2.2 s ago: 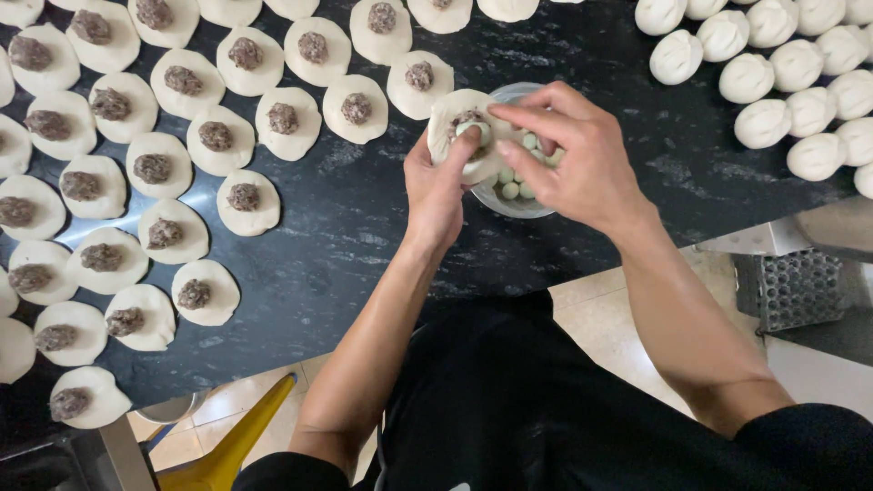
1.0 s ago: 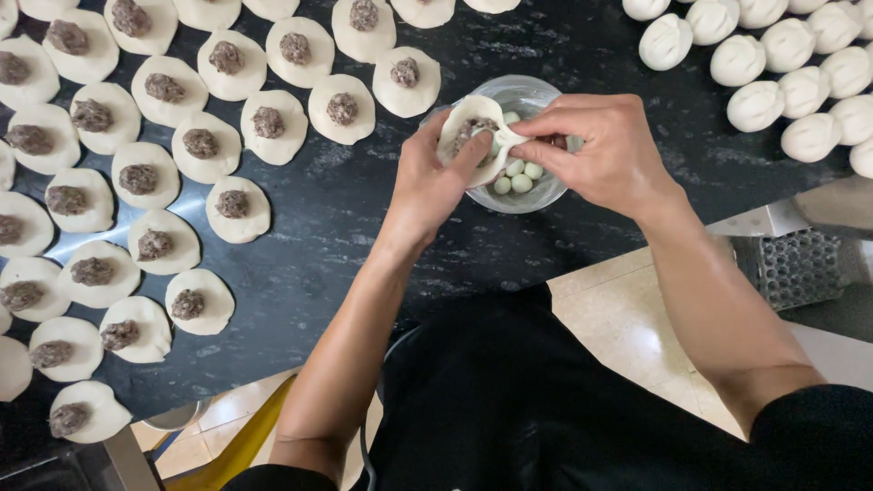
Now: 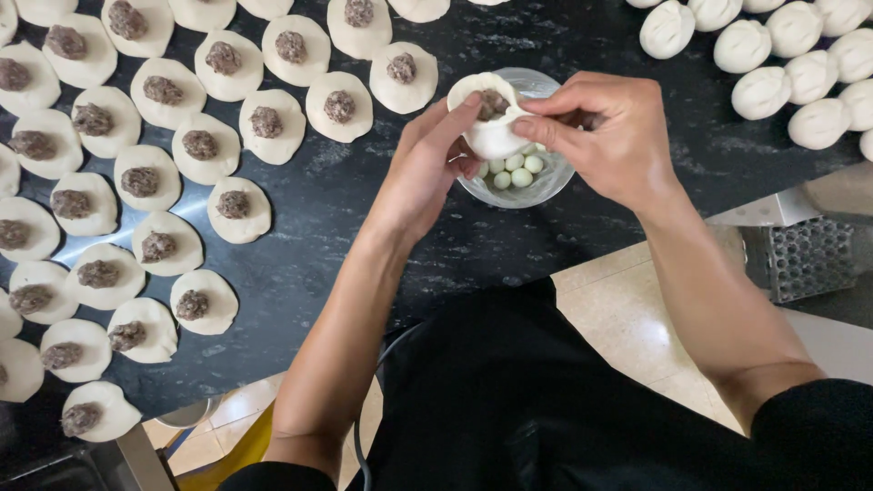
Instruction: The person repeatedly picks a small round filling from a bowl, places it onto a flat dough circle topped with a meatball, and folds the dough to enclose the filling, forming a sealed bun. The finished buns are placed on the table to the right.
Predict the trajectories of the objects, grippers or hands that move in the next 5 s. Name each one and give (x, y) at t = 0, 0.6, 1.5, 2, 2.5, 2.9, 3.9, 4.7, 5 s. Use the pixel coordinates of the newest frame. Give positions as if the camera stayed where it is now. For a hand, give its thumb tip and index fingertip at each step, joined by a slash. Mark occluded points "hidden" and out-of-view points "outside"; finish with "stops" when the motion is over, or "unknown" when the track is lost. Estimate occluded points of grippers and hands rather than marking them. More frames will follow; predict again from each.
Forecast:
filled dough bun: (490, 116) (500, 123) (461, 138) (486, 153) (664, 116) (659, 76) hidden (666, 82) (666, 82)
filled dough bun: hidden hidden hidden hidden hidden hidden outside outside (396, 51)
plastic-lined bowl of quail eggs: (514, 139) (514, 139) (514, 139) (514, 139) (514, 139) (514, 139) (514, 139) (514, 139) (484, 134)
left hand: (480, 107)/(490, 95) (451, 100)/(494, 103) (409, 91)/(493, 133) (490, 109)/(525, 117) (625, 88)/(633, 94) (612, 6)/(610, 2) outside outside (385, 15)/(399, 9)
right hand: (516, 130)/(521, 107) (523, 122)/(528, 104) (492, 178)/(490, 105) (499, 167)/(510, 146) (693, 108)/(703, 109) (690, 64)/(698, 59) outside unknown

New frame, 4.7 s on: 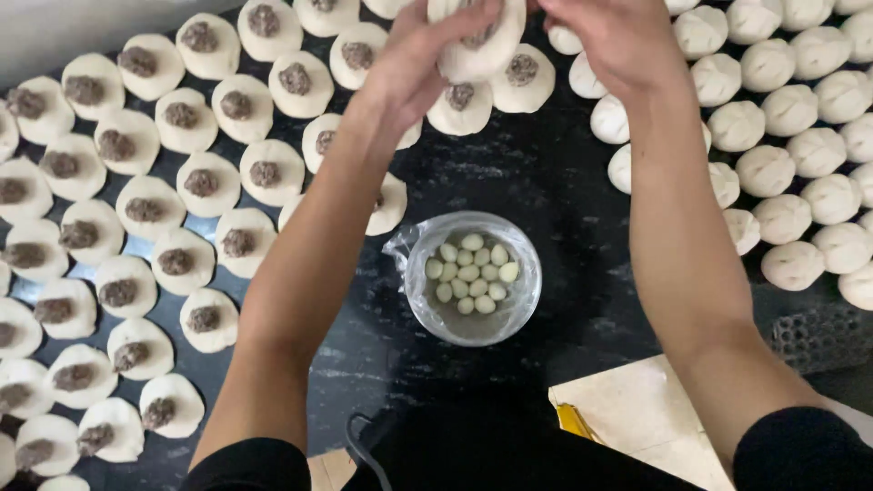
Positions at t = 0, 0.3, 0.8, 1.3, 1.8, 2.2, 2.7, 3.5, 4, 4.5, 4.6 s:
filled dough bun: (476, 30) (390, 242) (307, 333) (330, 349) (337, 352) (345, 363) (344, 353) (376, 379) (381, 364) stops
plastic-lined bowl of quail eggs: (472, 278) (477, 308) (384, 357) (370, 388) stops
peeled quail egg: hidden hidden hidden hidden (385, 333) (345, 350) (345, 342) hidden hidden (392, 362) hidden
left hand: (488, 29)/(492, 10) (380, 222)/(394, 203) (274, 323)/(307, 297) (304, 339)/(336, 316) (320, 344)/(346, 318) (349, 354)/(358, 323) (331, 352)/(346, 320) (381, 379)/(391, 350) (387, 370)/(390, 339) (377, 374)/(392, 337) (377, 373)/(395, 333)

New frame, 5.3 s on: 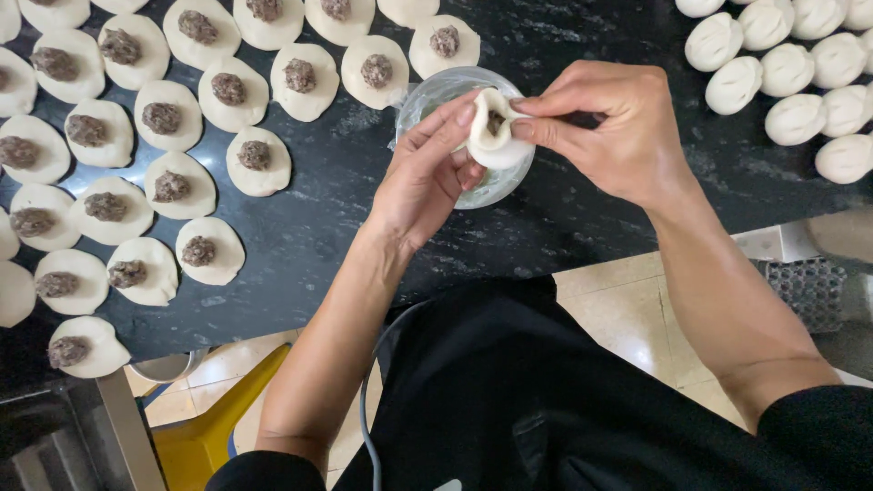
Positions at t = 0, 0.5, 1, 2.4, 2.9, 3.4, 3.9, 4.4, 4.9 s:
filled dough bun: (498, 130) (491, 146) (486, 127) (691, 51) (689, 9) (643, 6) stops
filled dough bun: hidden hidden hidden outside outside outside (378, 113) (385, 120) (415, 121)
left hand: (463, 109)/(492, 97) (460, 113)/(514, 93) (450, 83)/(509, 111) outside outside outside (359, 93)/(382, 88) (359, 105)/(388, 96) (409, 114)/(429, 103)
right hand: (518, 129)/(524, 109) (502, 149)/(501, 126) (485, 165)/(495, 99) (707, 52)/(713, 42) (689, 19)/outside (469, 143)/(464, 132) (459, 140)/(458, 124) (472, 138)/(469, 122) (437, 131)/(436, 95)

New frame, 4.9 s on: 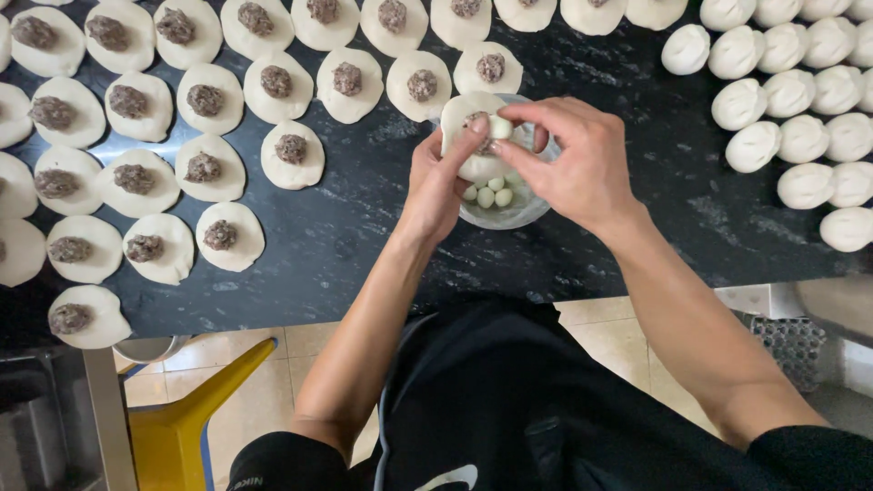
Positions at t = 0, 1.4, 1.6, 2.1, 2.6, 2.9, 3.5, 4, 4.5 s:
filled dough bun: (477, 134) (516, 156) (518, 158) (521, 160) (526, 146) (535, 168) (529, 173) (509, 156) (535, 162)
peeled quail egg: (499, 127) (525, 151) hidden hidden hidden hidden hidden hidden hidden
left hand: (477, 126)/(491, 119) (531, 151)/(536, 133) (536, 151)/(542, 142) (536, 161)/(540, 141) (531, 140)/(540, 122) (528, 153)/(556, 136) (533, 159)/(557, 123) (477, 95)/(541, 148) (552, 129)/(570, 132)
right hand: (500, 146)/(507, 112) (557, 164)/(560, 136) (558, 166)/(566, 141) (550, 169)/(553, 147) (547, 171)/(552, 149) (551, 164)/(550, 133) (556, 172)/(551, 151) (558, 166)/(556, 119) (546, 189)/(558, 165)

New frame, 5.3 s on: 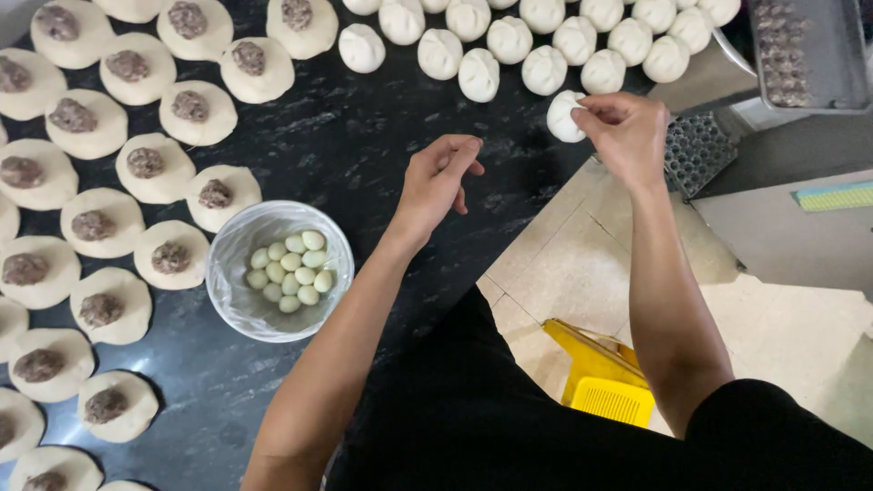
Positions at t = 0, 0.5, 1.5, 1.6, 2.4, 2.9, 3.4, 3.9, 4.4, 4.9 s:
filled dough bun: (569, 116) (578, 107) (565, 95) stops
filled dough bun: (255, 67) (255, 67) (255, 67) (283, 57) (247, 63) (152, 303) (173, 314) (171, 312) (184, 296) (181, 287)
peeled quail egg: hidden hidden hidden hidden hidden hidden hidden (253, 234) (227, 251) (202, 269)
left hand: (473, 142)/(481, 142) (429, 126)/(436, 127) (308, 28)/(280, 18) (304, 60)/(274, 42) (271, 59)/(270, 46) (136, 291)/(174, 264) (156, 298)/(192, 273) (142, 304)/(184, 270) (178, 275)/(212, 249) (216, 262)/(212, 241)
right hand: (577, 112)/(584, 100) (599, 101)/(594, 92) (364, 87)/(348, 79) (365, 93)/(347, 85) (311, 173)/(297, 164) (279, 248)/(270, 237) (279, 244)/(267, 229) (269, 246)/(252, 230) (241, 261)/(217, 238) (218, 280)/(177, 263)

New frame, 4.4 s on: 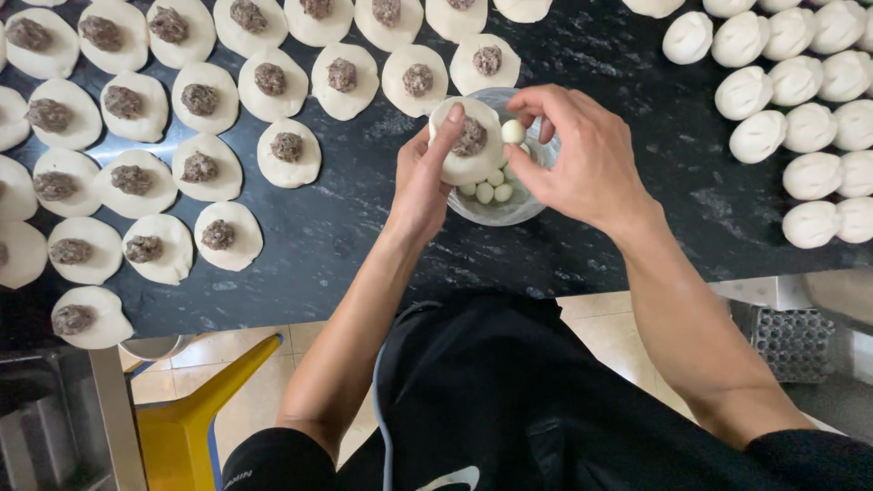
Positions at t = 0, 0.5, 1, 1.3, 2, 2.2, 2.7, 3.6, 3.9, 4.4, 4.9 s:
filled dough bun: (467, 140) (485, 133) (504, 125) (532, 137) (561, 159) (550, 141) (569, 142) (586, 160) (580, 159) (602, 140) (680, 132)
peeled quail egg: (513, 132) (484, 130) (490, 120) (508, 136) hidden hidden hidden hidden hidden hidden hidden
left hand: (458, 118)/(478, 117) (493, 133)/(493, 112) (490, 122)/(496, 108) (513, 141)/(516, 110) (535, 160)/(548, 134) (529, 144)/(529, 105) (529, 139)/(535, 111) (527, 149)/(541, 125) (514, 144)/(549, 111) (495, 94)/(553, 134) (563, 87)/(602, 96)
right hand: (514, 149)/(516, 116) (500, 150)/(494, 112) (523, 156)/(531, 120) (544, 159)/(548, 128) (547, 165)/(548, 120) (545, 157)/(552, 136) (549, 145)/(556, 121) (555, 161)/(556, 138) (544, 164)/(541, 143) (521, 181)/(540, 108) (592, 148)/(599, 133)

